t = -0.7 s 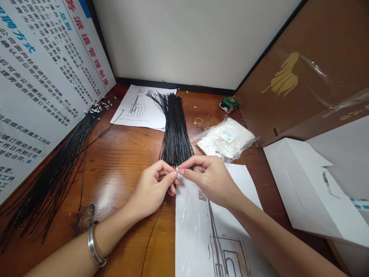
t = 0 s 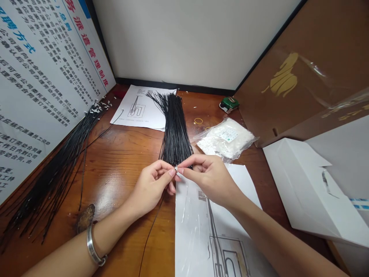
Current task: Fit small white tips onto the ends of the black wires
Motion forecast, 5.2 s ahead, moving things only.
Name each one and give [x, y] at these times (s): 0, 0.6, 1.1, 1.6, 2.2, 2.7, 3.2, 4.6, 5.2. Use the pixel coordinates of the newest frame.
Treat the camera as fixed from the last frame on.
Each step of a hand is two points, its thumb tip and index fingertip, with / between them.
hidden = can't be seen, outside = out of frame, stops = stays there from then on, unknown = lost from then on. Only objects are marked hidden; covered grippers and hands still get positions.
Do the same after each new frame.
thin black wire: [156, 219] [149, 220] [171, 209] [143, 191] hidden hidden hidden hidden hidden
thin black wire: hidden hidden hidden hidden hidden hidden hidden [161, 210] [148, 227]
small white tip: [176, 168] [176, 170] [200, 143] [176, 119] hidden hidden hidden hidden hidden
small white tip: hidden hidden hidden hidden hidden hidden hidden [219, 142] [206, 151]
left hand: [178, 170]/[176, 176] [178, 170]/[175, 177] [184, 184]/[182, 184] [159, 160]/[158, 156] [156, 160]/[151, 162] [163, 181]/[165, 185] [162, 179]/[163, 185] [164, 177]/[158, 186] [156, 206]/[153, 212]
right hand: [180, 169]/[180, 173] [179, 171]/[179, 175] [202, 143]/[202, 144] [231, 150]/[224, 150] [217, 148]/[215, 147] [222, 148]/[215, 148] [220, 148]/[215, 149] [223, 145]/[221, 147] [209, 151]/[208, 156]

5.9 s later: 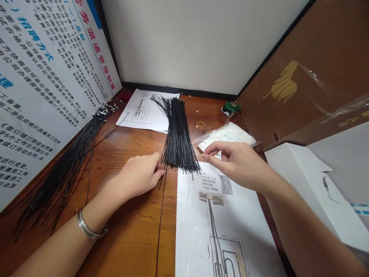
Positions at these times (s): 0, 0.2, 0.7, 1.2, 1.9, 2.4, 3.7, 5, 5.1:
thin black wire: [161, 218] [161, 218] [161, 218] [161, 218] [158, 219] [160, 217] [153, 216] [135, 223] [134, 224]
small white tip: [202, 155] [202, 156] [201, 156] [200, 157] [173, 175] [179, 174] [168, 184] [186, 160] [186, 159]
left hand: [162, 172]/[156, 172] [156, 184]/[144, 189] [161, 182]/[145, 189] [165, 169]/[154, 176] [164, 169]/[154, 174] [153, 205]/[152, 213] [174, 160]/[175, 156] [184, 167]/[183, 173] [185, 167]/[183, 172]
right hand: [205, 156]/[205, 161] [206, 155]/[206, 161] [204, 157]/[205, 162] [204, 157]/[205, 164] [178, 174]/[171, 174] [185, 174]/[182, 179] [167, 184]/[170, 189] [185, 159]/[186, 165] [185, 159]/[185, 163]

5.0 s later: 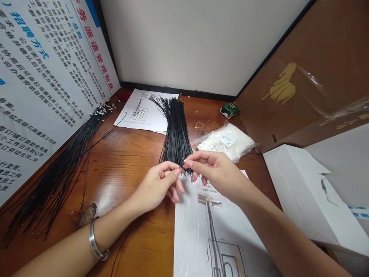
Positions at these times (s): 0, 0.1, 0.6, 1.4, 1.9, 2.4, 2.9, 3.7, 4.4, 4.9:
thin black wire: [131, 228] [131, 229] [129, 230] [125, 232] [130, 231] [126, 231] [122, 230] [145, 225] [146, 224] [141, 224]
small white tip: [184, 162] [185, 161] [181, 162] [181, 162] [183, 159] [195, 148] [180, 163] [184, 158] [180, 162] [179, 167]
left hand: [183, 169]/[181, 175] [183, 169]/[182, 174] [186, 172]/[183, 177] [182, 166]/[187, 172] [185, 171]/[188, 172] [175, 169]/[179, 178] [185, 170]/[189, 178] [185, 177]/[188, 185] [181, 171]/[180, 170] [180, 170]/[179, 175]
right hand: [184, 161]/[184, 167] [184, 161]/[184, 165] [183, 161]/[183, 164] [181, 163]/[180, 167] [185, 160]/[182, 161] [195, 148]/[192, 149] [182, 163]/[178, 166] [185, 158]/[182, 159] [182, 162]/[180, 166] [182, 167]/[181, 174]

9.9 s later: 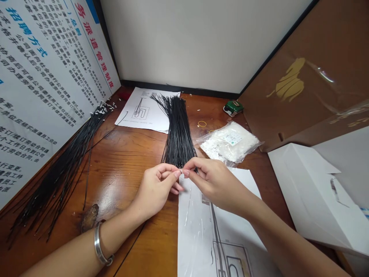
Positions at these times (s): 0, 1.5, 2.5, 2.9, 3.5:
left hand: [182, 171]/[181, 174] [182, 168]/[179, 174] [103, 119]/[104, 109] [164, 162]/[157, 165] [161, 189]/[154, 201]
right hand: [185, 169]/[185, 178] [185, 170]/[180, 176] [237, 159]/[225, 157] [232, 155]/[223, 149] [227, 153]/[223, 152]

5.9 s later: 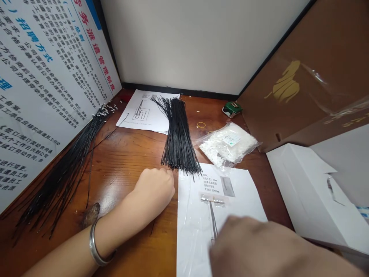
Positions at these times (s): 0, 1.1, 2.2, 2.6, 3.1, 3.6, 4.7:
thin black wire: [159, 200] [158, 201] [165, 221] [136, 219] [189, 218] [174, 218] [149, 219]
small white tip: hidden hidden [168, 215] [183, 180] [200, 165] [197, 171] [170, 208]
left hand: [164, 181]/[166, 184] [167, 179]/[166, 186] [176, 157]/[178, 168] [174, 183]/[172, 199] [168, 162]/[168, 172] [170, 186]/[158, 187] [180, 170]/[182, 179]

